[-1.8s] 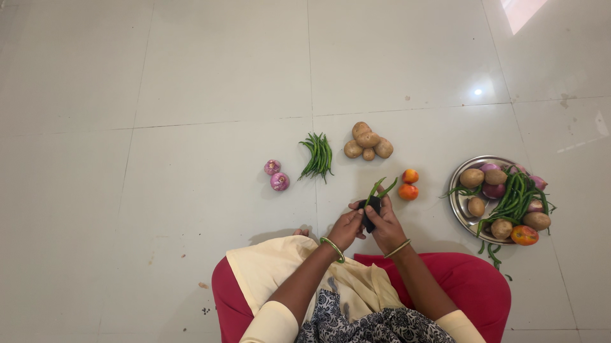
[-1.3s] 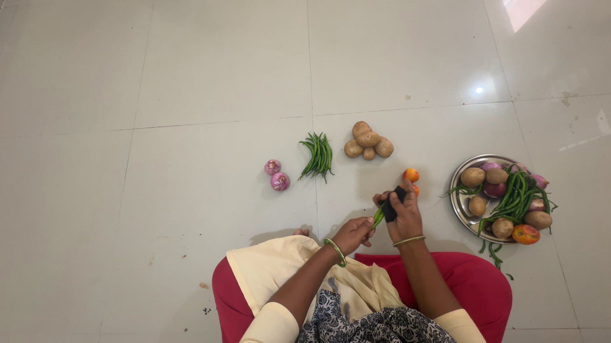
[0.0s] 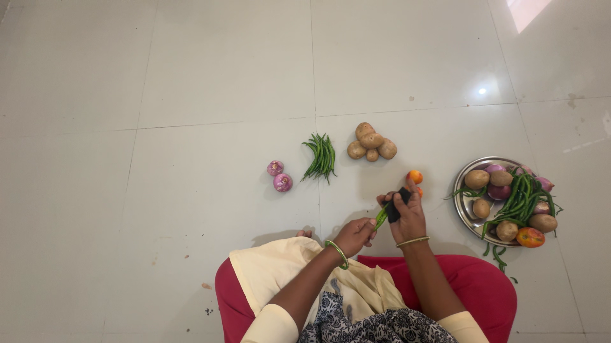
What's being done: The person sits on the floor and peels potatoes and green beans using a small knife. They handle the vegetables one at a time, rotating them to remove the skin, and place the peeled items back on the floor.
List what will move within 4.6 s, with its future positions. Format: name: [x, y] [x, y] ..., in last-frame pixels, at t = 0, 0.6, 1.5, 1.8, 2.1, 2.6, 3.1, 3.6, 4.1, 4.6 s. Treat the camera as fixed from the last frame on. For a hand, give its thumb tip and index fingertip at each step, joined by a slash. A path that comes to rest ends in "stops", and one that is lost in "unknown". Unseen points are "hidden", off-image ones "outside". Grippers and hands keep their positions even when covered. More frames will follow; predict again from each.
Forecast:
small black cloth: [397, 204] [416, 203] [405, 203] [404, 204] [404, 205] [407, 207] [451, 203] [543, 204] [507, 227] [500, 228]
few green chilies: [382, 216] [327, 153] [327, 151] [327, 152] [327, 152] hidden hidden hidden hidden hidden
left hand: [373, 220]/[373, 235] [326, 164]/[328, 175] [323, 161]/[318, 167] [324, 163]/[317, 166] [325, 160]/[315, 155] [316, 252]/[321, 247] [317, 223]/[322, 219] [361, 267]/[364, 249] [382, 268]/[383, 254] [370, 231]/[369, 224]
right hand: [397, 197]/[407, 178] [421, 195]/[431, 188] [407, 192]/[414, 183] [405, 193]/[413, 183] [405, 195]/[414, 184] [409, 198]/[417, 188] [443, 194]/[449, 185] [525, 204]/[541, 201] [496, 232]/[514, 216] [489, 235]/[513, 214]

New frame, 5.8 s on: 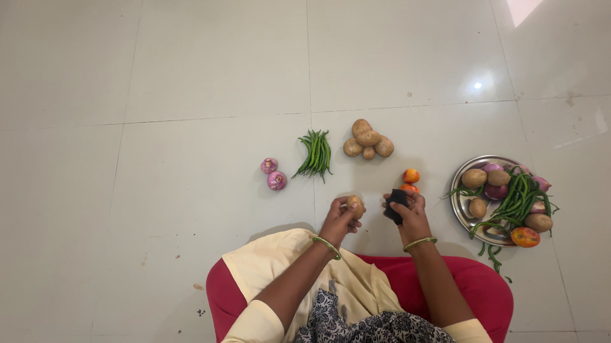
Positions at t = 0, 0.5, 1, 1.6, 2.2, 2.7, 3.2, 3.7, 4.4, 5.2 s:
small black cloth: [396, 205] [379, 206] [376, 207] [371, 211] [370, 203] [368, 209] [372, 206] [368, 212] [377, 207] [374, 211]
light brown potato: [354, 206] [351, 204] [362, 213] [353, 203] [366, 214] [348, 201] [362, 212] [349, 200] [368, 220] [357, 206]
left hand: [354, 203]/[353, 202] [351, 202]/[347, 200] [360, 209]/[362, 206] [351, 202]/[350, 198] [361, 213]/[364, 206] [352, 204]/[347, 194] [365, 218]/[360, 202] [351, 203]/[343, 192] [370, 223]/[368, 210] [362, 213]/[357, 197]
right hand: [393, 205]/[405, 192] [377, 207]/[379, 196] [375, 203]/[369, 198] [368, 210]/[367, 203] [377, 201]/[366, 200] [367, 208]/[364, 201] [372, 203]/[367, 200] [366, 209]/[365, 205] [375, 203]/[370, 200] [370, 207]/[369, 201]

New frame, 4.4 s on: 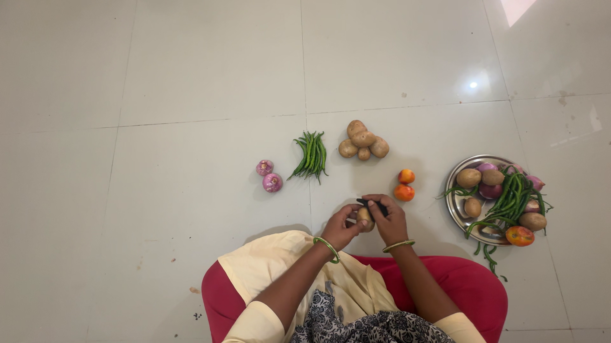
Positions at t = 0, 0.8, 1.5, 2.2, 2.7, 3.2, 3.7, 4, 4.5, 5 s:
small black cloth: [372, 206] [369, 210] [368, 211] [369, 208] [372, 187] hidden hidden hidden [379, 205] [377, 210]
light brown potato: [364, 218] [352, 205] [349, 200] [357, 208] [346, 201] stops
oval brown potato: [364, 139] [364, 139] [364, 139] [364, 139] [364, 139] [358, 139] [354, 163] [355, 162] stops
left hand: [366, 222]/[364, 209] [358, 212]/[353, 196] [350, 205]/[343, 192] [359, 213]/[355, 198] [350, 206]/[343, 192] [352, 207]/[345, 193] [351, 206]/[345, 191] [350, 205]/[343, 191] [350, 203]/[340, 189] [352, 206]/[343, 193]
right hand: [371, 202]/[366, 199] [365, 206]/[364, 199] [364, 206]/[363, 201] [369, 201]/[367, 201] [364, 179]/[373, 166] [364, 148]/[360, 130] [358, 175]/[361, 158] [356, 173]/[359, 154] [382, 188]/[377, 190] [395, 202]/[385, 199]

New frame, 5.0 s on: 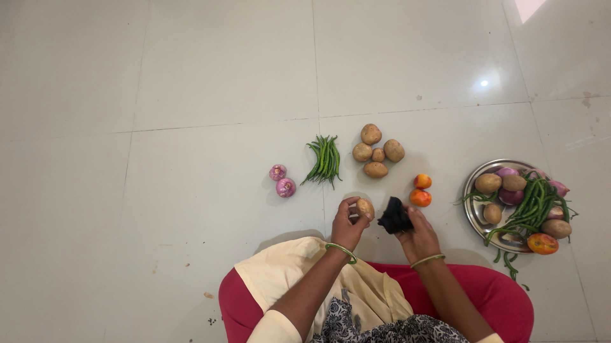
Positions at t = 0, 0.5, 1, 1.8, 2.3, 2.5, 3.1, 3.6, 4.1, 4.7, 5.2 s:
small black cloth: [394, 217] [384, 216] [382, 219] [384, 215] [384, 213] [388, 211] [381, 216] [385, 212] [380, 218] stops
light brown potato: [365, 209] [373, 216] [368, 209] [372, 212] [370, 212] [378, 218] [364, 207] [376, 217] [362, 203] [376, 218] [367, 208]
left hand: [369, 214]/[359, 199] [376, 225]/[369, 205] [371, 217]/[363, 198] [374, 220]/[367, 201] [373, 221]/[368, 199] [377, 226]/[375, 204] [367, 215]/[357, 196] [377, 223]/[372, 202] [363, 211]/[354, 193] [379, 225]/[374, 205] [369, 214]/[358, 196]
right hand: [413, 210]/[403, 206] [384, 214]/[379, 206] [382, 213]/[378, 205] [385, 210]/[378, 202] [383, 213]/[381, 204] [387, 208]/[381, 205] [380, 214]/[376, 205] [387, 208]/[378, 204] [377, 214]/[374, 206] [386, 208]/[378, 204] [380, 212]/[376, 205]

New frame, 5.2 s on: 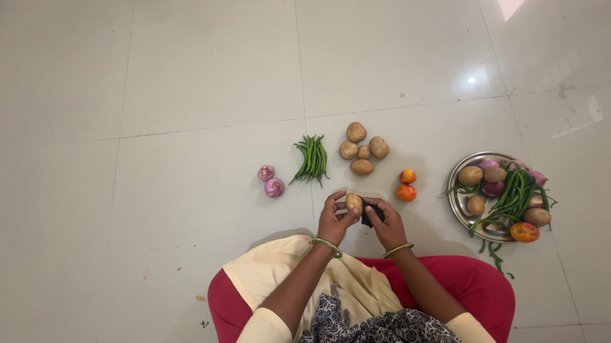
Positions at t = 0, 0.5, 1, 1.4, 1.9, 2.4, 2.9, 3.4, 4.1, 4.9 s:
small black cloth: [370, 213] [371, 209] [370, 213] [369, 208] [371, 207] [367, 207] [364, 207] [370, 208] [362, 207] [382, 201]
light brown potato: [354, 204] [362, 215] [355, 204] [357, 208] [367, 217] [360, 208] [363, 216] [367, 214] [365, 220] [360, 208]
left hand: [356, 210]/[345, 193] [366, 222]/[360, 203] [358, 210]/[349, 196] [362, 213]/[355, 201] [367, 218]/[365, 206] [360, 212]/[354, 199] [365, 220]/[360, 205] [366, 218]/[361, 204] [368, 226]/[365, 211] [360, 213]/[353, 199]
right hand: [367, 208]/[363, 200] [370, 206]/[364, 200] [367, 208]/[362, 200] [367, 208]/[364, 200] [377, 201]/[363, 200] [371, 206]/[365, 194] [369, 207]/[358, 198] [378, 201]/[361, 197] [372, 206]/[360, 202] [385, 212]/[391, 193]

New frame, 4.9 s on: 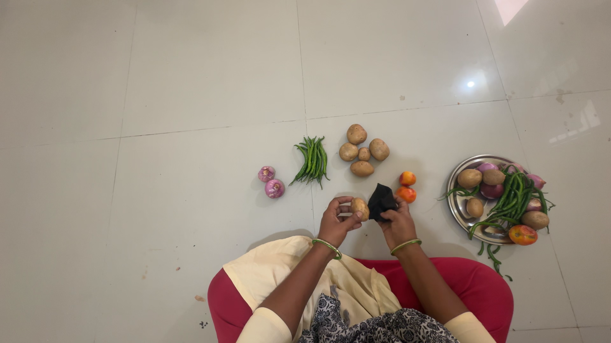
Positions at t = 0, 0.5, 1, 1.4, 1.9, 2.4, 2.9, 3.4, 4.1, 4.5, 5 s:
small black cloth: [382, 202] [378, 207] [363, 207] [350, 199] [359, 199] [352, 196] [363, 203] [359, 207] [363, 214] [361, 208] [364, 215]
light brown potato: [360, 209] [368, 214] [352, 208] [351, 209] [360, 205] [349, 202] [363, 208] [349, 202] [359, 206] [349, 202] [358, 207]
right hand: [384, 213]/[391, 194] [382, 214]/[375, 200] [369, 225]/[358, 199] [354, 221]/[352, 199] [370, 207]/[360, 195] [350, 224]/[355, 197] [372, 205]/[362, 198] [354, 221]/[358, 197] [372, 205]/[361, 197] [360, 215]/[359, 196] [370, 208]/[362, 196]

